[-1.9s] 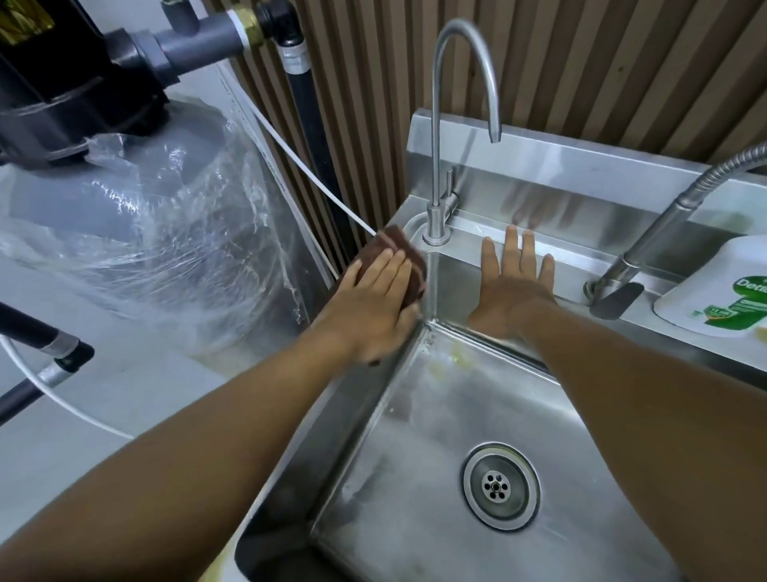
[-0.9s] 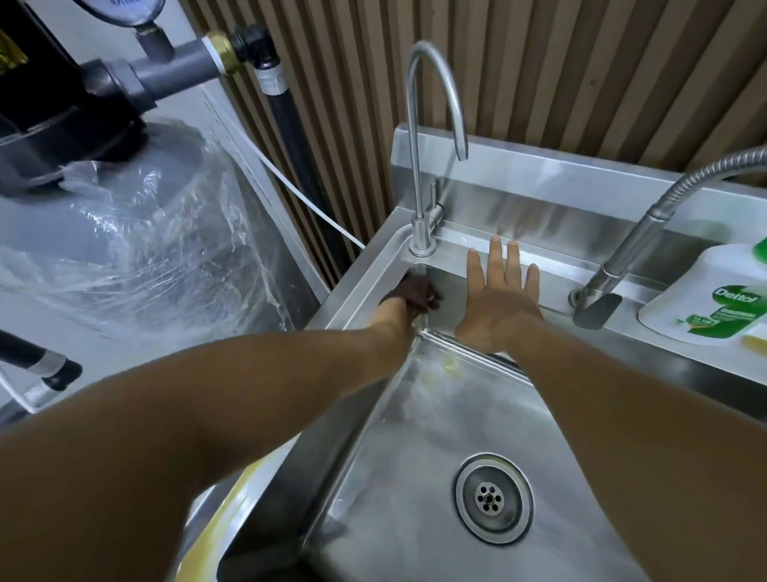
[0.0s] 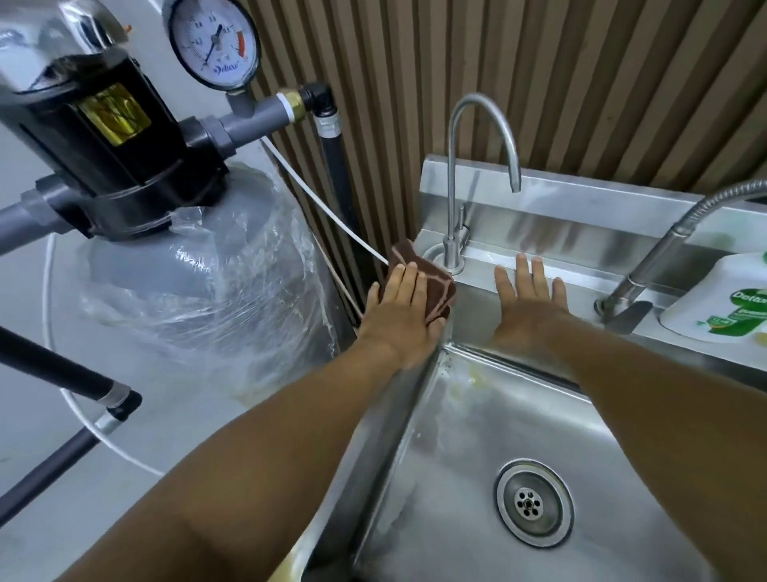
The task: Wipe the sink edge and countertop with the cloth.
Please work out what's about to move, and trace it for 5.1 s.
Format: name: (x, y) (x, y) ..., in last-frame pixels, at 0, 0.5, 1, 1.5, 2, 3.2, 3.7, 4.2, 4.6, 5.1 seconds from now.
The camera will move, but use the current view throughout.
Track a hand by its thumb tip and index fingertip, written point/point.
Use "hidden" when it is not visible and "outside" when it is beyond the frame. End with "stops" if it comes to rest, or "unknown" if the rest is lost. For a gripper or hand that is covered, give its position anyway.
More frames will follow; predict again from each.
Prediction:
brown cleaning cloth: (422, 283) (373, 379) (361, 411) (384, 372) (274, 560) (364, 408) (406, 323) (369, 391) (264, 567) outside
left hand: (440, 317)/(418, 274) (360, 391)/(373, 342) (346, 438)/(361, 385) (376, 399)/(386, 347) outside/(275, 558) (365, 443)/(364, 376) (406, 368)/(407, 305) (375, 444)/(371, 366) outside/(283, 513) outside/(281, 580)
right hand: (493, 335)/(501, 267) (344, 409)/(366, 380) (340, 429)/(362, 399) (378, 371)/(366, 368) (253, 575)/outside (361, 384)/(348, 386) (400, 303)/(388, 311) (360, 375)/(353, 374) (241, 526)/(262, 564) outside

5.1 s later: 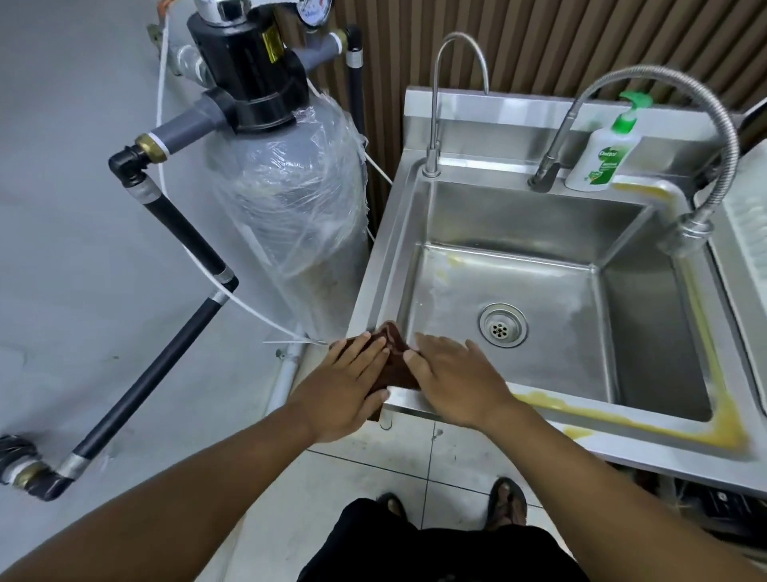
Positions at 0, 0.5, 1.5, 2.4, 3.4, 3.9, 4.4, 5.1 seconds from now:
brown cleaning cloth: (392, 364) (391, 372) (465, 398) (405, 379) (465, 397) (532, 410) (435, 391) (440, 385)
left hand: (386, 389)/(383, 352) (396, 427)/(384, 365) (487, 466)/(442, 373) (447, 460)/(387, 355) (459, 486)/(438, 373) (566, 527)/(514, 390) (455, 461)/(412, 361) (443, 439)/(440, 398)
right hand: (412, 352)/(413, 341) (439, 414)/(470, 394) (528, 443)/(549, 407) (526, 443)/(553, 414) (539, 448)/(549, 399) (537, 449)/(545, 394) (506, 418)/(512, 362) (434, 426)/(441, 400)

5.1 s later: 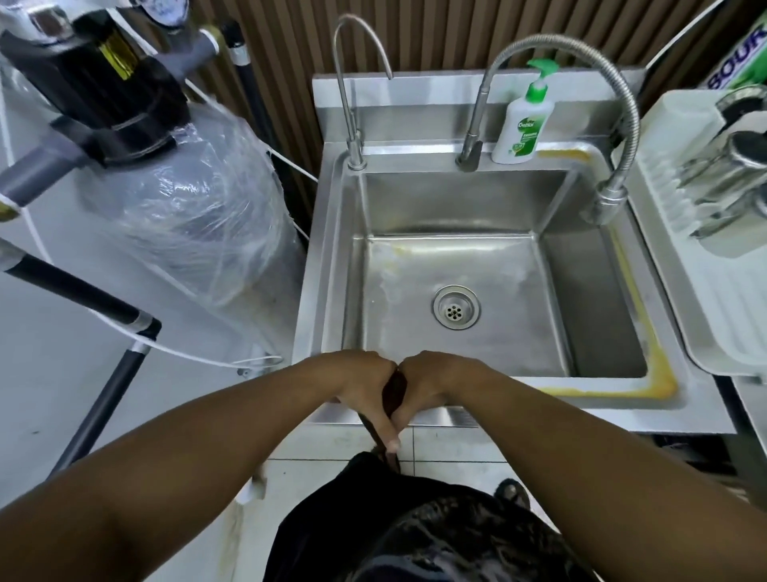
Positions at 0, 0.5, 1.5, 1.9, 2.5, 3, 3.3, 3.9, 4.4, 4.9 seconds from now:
brown cleaning cloth: (393, 394) (433, 393) (512, 396) (567, 398) (557, 398) (558, 393) (673, 390) (666, 391) (657, 400) (638, 404)
left hand: (401, 452)/(396, 404) (459, 494)/(433, 369) (429, 348)/(433, 332) (423, 369)/(429, 380) (501, 357)/(479, 327) (495, 355)/(478, 322) (495, 355)/(476, 323) (550, 352)/(527, 325) (550, 348)/(525, 322) (556, 348)/(524, 322)
right hand: (391, 439)/(399, 405) (433, 454)/(441, 368) (451, 409)/(480, 401) (507, 386)/(544, 375) (501, 397)/(531, 376) (493, 406)/(523, 391) (628, 388)/(674, 372) (665, 417)/(648, 405) (638, 400)/(629, 372) (598, 395)/(592, 406)

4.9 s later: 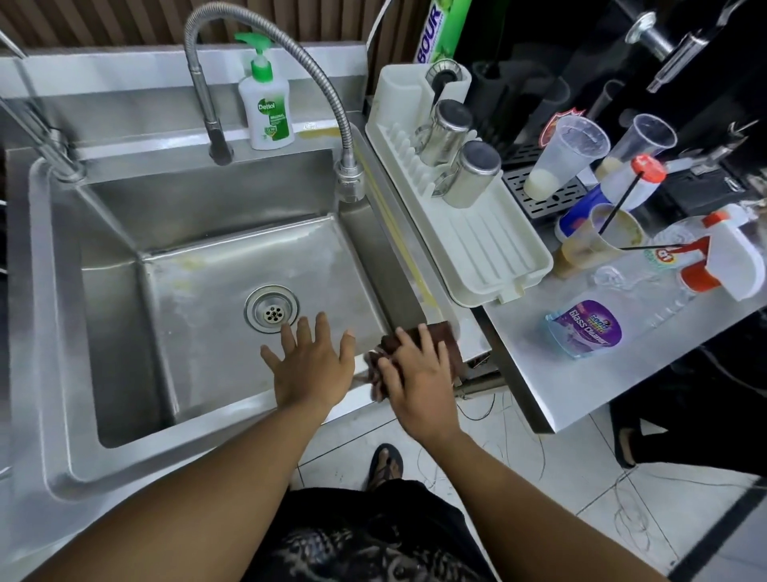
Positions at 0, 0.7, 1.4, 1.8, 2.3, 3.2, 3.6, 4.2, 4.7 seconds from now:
brown cleaning cloth: (417, 358) (424, 352) (420, 358) (350, 385) (270, 408) (276, 411) (181, 449) (255, 418) (441, 349)
left hand: (346, 331)/(320, 312) (339, 326)/(318, 311) (335, 320)/(315, 304) (249, 316)/(269, 304) (150, 351)/(178, 328) (291, 381)/(275, 402) (183, 433)/(163, 452) (257, 460)/(237, 411) (454, 393)/(427, 328)
right hand: (385, 363)/(387, 373) (412, 345)/(431, 319) (411, 354)/(414, 334) (323, 389)/(326, 367) (232, 418)/(239, 383) (301, 374)/(313, 386) (194, 423)/(218, 416) (275, 449)/(267, 406) (449, 377)/(447, 348)

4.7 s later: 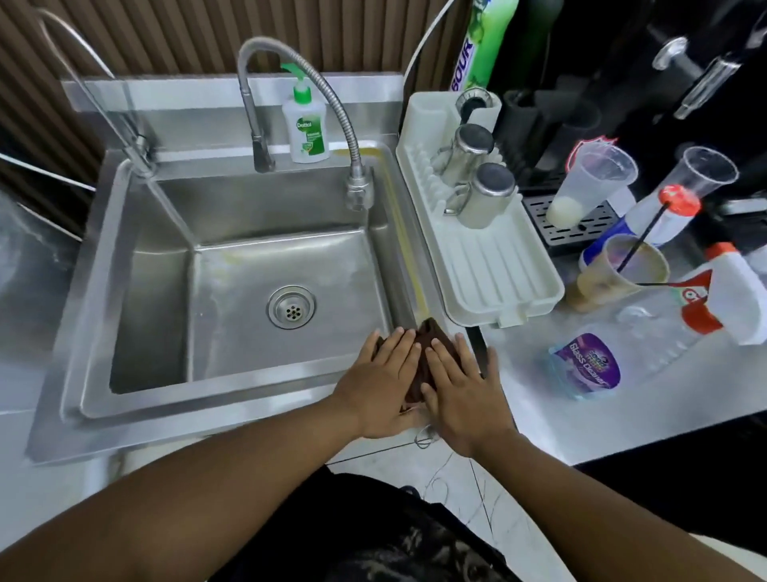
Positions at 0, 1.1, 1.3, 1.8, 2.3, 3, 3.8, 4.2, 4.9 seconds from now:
brown cleaning cloth: (427, 362) (419, 298) (408, 265) (409, 263) (414, 282) (414, 271) (393, 205) (417, 285) (408, 249)
flexible metal hose faucet: (294, 58) (281, 59) (254, 63) (226, 85) (228, 82) (211, 82) (201, 82) (199, 82) (205, 91)
left hand: (429, 408)/(415, 339) (359, 197)/(348, 195) (316, 214)/(297, 194) (239, 206)/(216, 230) (255, 127)/(250, 137) (260, 89)/(253, 91) (255, 104)/(256, 109) (254, 104)/(255, 111) (256, 106)/(258, 119)
right hand: (428, 391)/(437, 363) (393, 319)/(413, 294) (394, 291)/(404, 254) (396, 294)/(405, 260) (396, 304)/(413, 283) (376, 292)/(409, 280) (386, 235)/(395, 202) (408, 337)/(417, 289) (392, 288)/(404, 264)

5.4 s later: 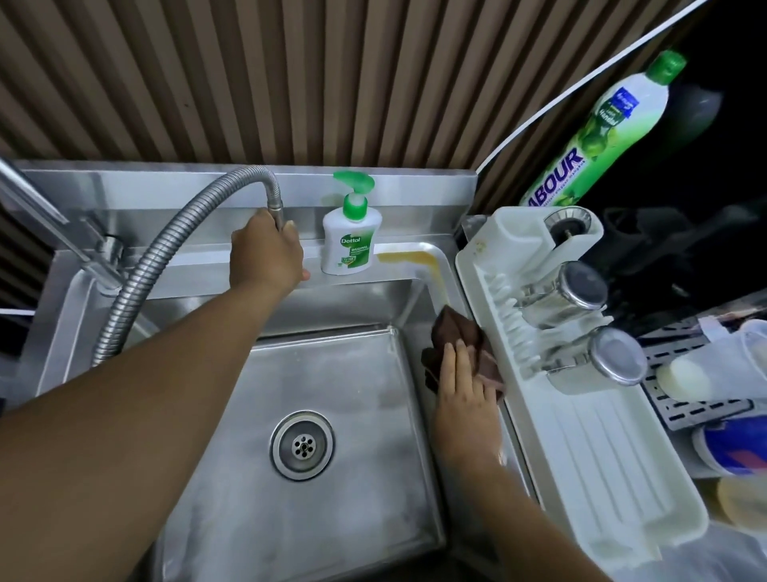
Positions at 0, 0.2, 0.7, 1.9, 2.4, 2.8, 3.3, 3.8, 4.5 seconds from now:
brown cleaning cloth: (460, 353) (467, 374) (446, 356) (446, 464) (456, 482) (452, 337) (432, 280) (431, 265) (425, 267)
flexible metal hose faucet: (207, 199) (207, 200) (204, 209) (195, 204) (189, 202) (199, 207) stops
white Dettol soap bottle with green pump: (351, 234) (351, 234) (351, 234) (351, 234) (351, 234) (351, 234) (351, 234) (355, 229) (273, 261)
left hand: (284, 218)/(286, 231) (285, 217)/(285, 230) (284, 218)/(286, 230) (285, 219)/(286, 226) (286, 216)/(287, 225) (287, 220)/(286, 237) (300, 233)/(267, 209) (380, 237)/(343, 213) (307, 265)/(264, 253)
right hand: (453, 412)/(455, 370) (446, 428)/(456, 388) (436, 388)/(428, 347) (456, 471)/(459, 469) (506, 466)/(487, 456) (439, 371)/(437, 327) (411, 300)/(434, 263) (403, 281)/(437, 239) (400, 287)/(424, 240)

